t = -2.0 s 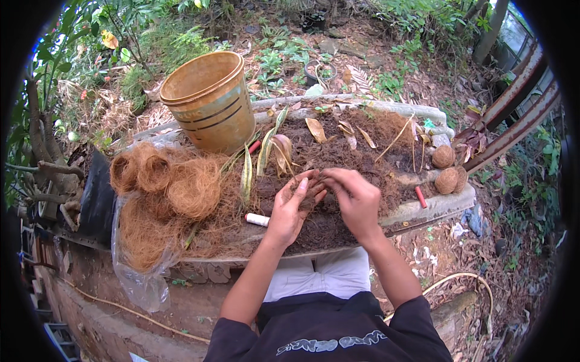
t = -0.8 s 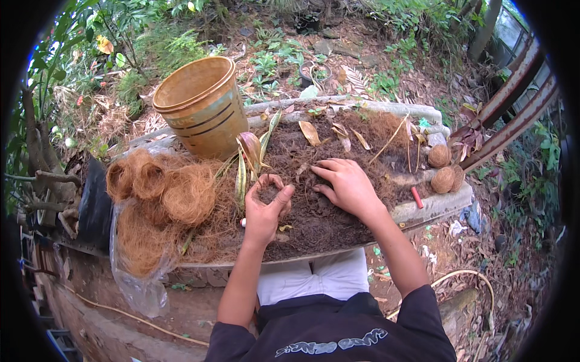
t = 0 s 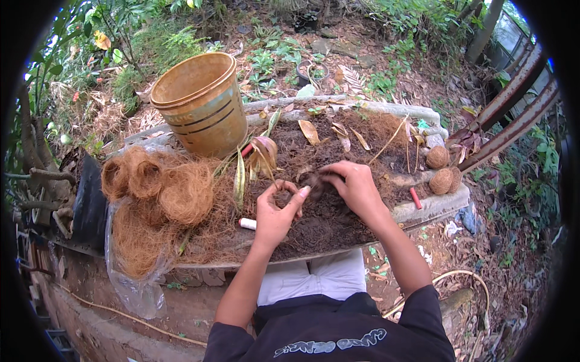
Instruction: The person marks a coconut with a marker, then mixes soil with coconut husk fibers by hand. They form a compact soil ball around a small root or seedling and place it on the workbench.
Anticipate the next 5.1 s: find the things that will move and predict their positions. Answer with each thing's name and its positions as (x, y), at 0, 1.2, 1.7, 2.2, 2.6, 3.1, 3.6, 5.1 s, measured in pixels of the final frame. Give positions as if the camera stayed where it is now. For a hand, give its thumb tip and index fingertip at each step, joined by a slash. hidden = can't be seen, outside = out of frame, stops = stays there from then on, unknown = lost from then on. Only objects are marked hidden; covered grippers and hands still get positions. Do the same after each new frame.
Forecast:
seedling with soil ball: (282, 196) (283, 191) (299, 190) (294, 193) (291, 195) (297, 193) stops
left hand: (305, 190)/(297, 194) (298, 182)/(296, 186) (298, 189)/(304, 172) (282, 182)/(297, 172) (275, 177)/(299, 170) (288, 179)/(305, 173) (279, 180)/(296, 173) (286, 183)/(305, 184)
right hand: (327, 181)/(323, 174) (329, 173)/(324, 161) (322, 182)/(317, 167) (322, 188)/(320, 173) (308, 207)/(297, 194) (309, 208)/(304, 199) (310, 202)/(305, 191) (303, 209)/(305, 201)

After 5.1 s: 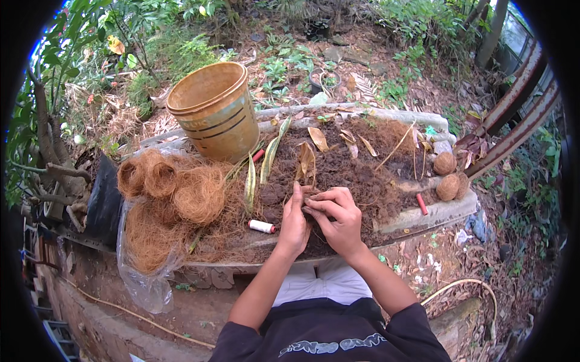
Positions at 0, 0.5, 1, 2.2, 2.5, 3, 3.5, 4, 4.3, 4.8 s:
seedling with soil ball: (304, 201) (308, 202) (295, 196) (290, 195) (289, 197) (291, 196) (302, 191) (308, 186) (303, 192) (305, 193)
left hand: (294, 187)/(312, 189) (295, 189)/(311, 193) (287, 176)/(300, 188) (304, 186)/(300, 193) (303, 187)/(300, 194) (305, 187)/(301, 193) (302, 183)/(311, 176) (298, 179)/(307, 167) (295, 181)/(304, 173) (295, 173)/(307, 168)
right hand: (309, 212)/(311, 204) (304, 220)/(307, 183) (307, 196)/(303, 172) (328, 188)/(329, 183) (329, 185)/(331, 185) (336, 162)/(340, 153) (338, 165)/(334, 154) (327, 182)/(329, 171) (325, 193)/(328, 182) (318, 211)/(314, 202)

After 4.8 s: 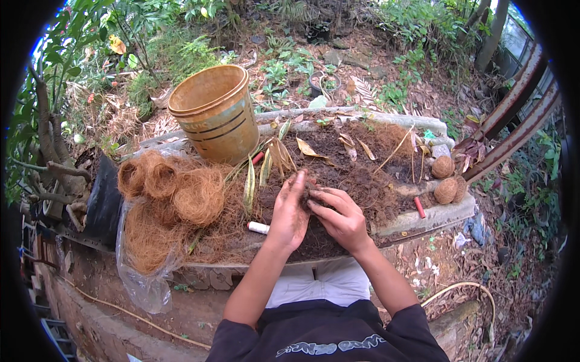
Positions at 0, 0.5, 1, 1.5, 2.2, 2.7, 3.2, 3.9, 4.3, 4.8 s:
seedling with soil ball: (304, 195) (307, 197) (305, 195) (305, 191) (304, 195) (299, 198) (305, 196) (311, 200) stops
left hand: (295, 176)/(306, 171) (298, 181)/(312, 182) (298, 179)/(315, 182) (297, 170)/(308, 175) (297, 173)/(312, 180) (289, 175)/(303, 183) (297, 174)/(311, 178) (301, 175)/(317, 180) stops
right hand: (317, 214)/(314, 205) (321, 216)/(313, 209) (322, 209)/(324, 180) (316, 212)/(311, 203) (309, 211)/(308, 198) (329, 200)/(329, 180) (311, 214)/(307, 199) (320, 230)/(312, 216) (326, 221)/(318, 214) (318, 217)/(320, 204)

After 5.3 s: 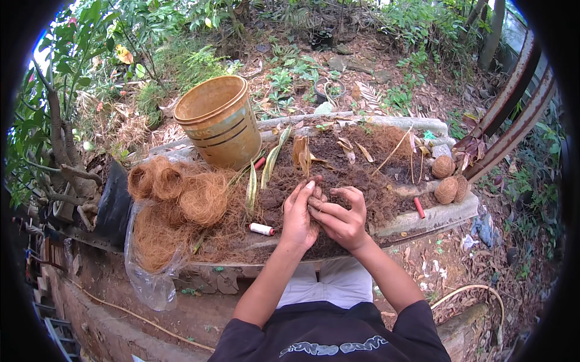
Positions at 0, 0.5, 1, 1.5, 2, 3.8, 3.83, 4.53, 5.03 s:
seedling with soil ball: (312, 199) (309, 201) (298, 202) (304, 203) (306, 203) (300, 206) (300, 207) (297, 203) (280, 188)
left hand: (310, 183)/(318, 178) (301, 188)/(314, 178) (286, 183)/(303, 183) (300, 183)/(305, 191) (300, 184)/(314, 187) (295, 183)/(302, 189) (296, 184)/(302, 190) (311, 192)/(306, 198) (291, 171)/(289, 187)
right hand: (320, 218)/(312, 211) (314, 220)/(311, 215) (304, 220)/(310, 207) (313, 225)/(305, 219) (311, 219)/(310, 215) (306, 222)/(299, 213) (307, 222)/(300, 214) (303, 220)/(320, 191) (337, 202)/(336, 183)

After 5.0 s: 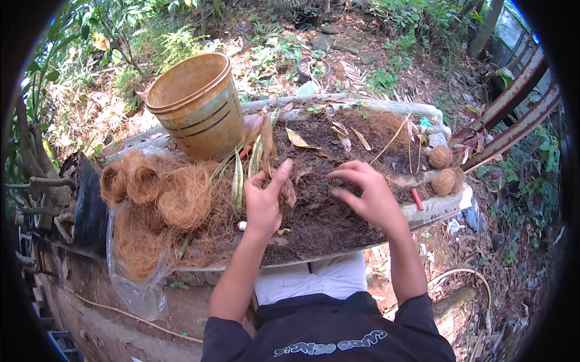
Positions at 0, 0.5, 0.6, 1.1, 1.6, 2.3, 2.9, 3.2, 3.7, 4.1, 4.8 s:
seedling with soil ball: (271, 183) (272, 188) (274, 191) (278, 192) (279, 190) (280, 192) (280, 192) (281, 193) (282, 192) (274, 187) (285, 183)
left hand: (283, 163)/(281, 181) (290, 173)/(289, 187) (293, 177)/(291, 188) (296, 178)/(293, 189) (296, 178)/(292, 188) (297, 178)/(294, 188) (297, 181)/(293, 186) (299, 179)/(295, 187) (300, 181)/(295, 183) (289, 173)/(291, 184) (296, 182)/(297, 164)
right hand: (335, 195)/(333, 174) (345, 187)/(344, 179) (351, 176)/(350, 168) (331, 205)/(323, 187) (333, 194)/(324, 178) (322, 217)/(318, 198) (320, 219)/(317, 210) (330, 209)/(328, 196) (327, 218)/(326, 211) (329, 219)/(327, 213) (338, 193)/(332, 180)

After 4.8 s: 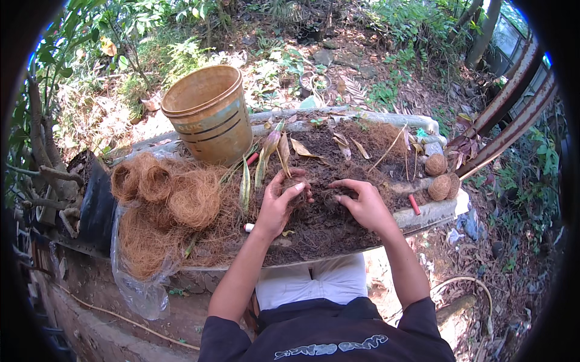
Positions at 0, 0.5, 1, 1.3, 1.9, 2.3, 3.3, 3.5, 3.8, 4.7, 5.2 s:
seedling with soil ball: (290, 187) (294, 188) (302, 187) (303, 191) (301, 189) (299, 192) (298, 194) (295, 195) (298, 198) (301, 191) (296, 193)
left hand: (300, 186)/(301, 170) (301, 192)/(303, 167) (312, 200)/(306, 166) (319, 205)/(309, 170) (299, 187)/(308, 173) (295, 178)/(306, 179) (296, 178)/(307, 185) (292, 175)/(302, 186) (292, 175)/(300, 188) (287, 174)/(307, 171) (282, 173)/(299, 168)
right hand: (339, 199)/(333, 186) (332, 195)/(325, 180) (337, 187)/(332, 177) (339, 178)/(331, 167) (319, 201)/(308, 186) (310, 205)/(305, 198) (303, 205)/(306, 197) (306, 210)/(302, 198) (314, 212)/(308, 198) (311, 201)/(312, 184) (307, 209)/(310, 184)

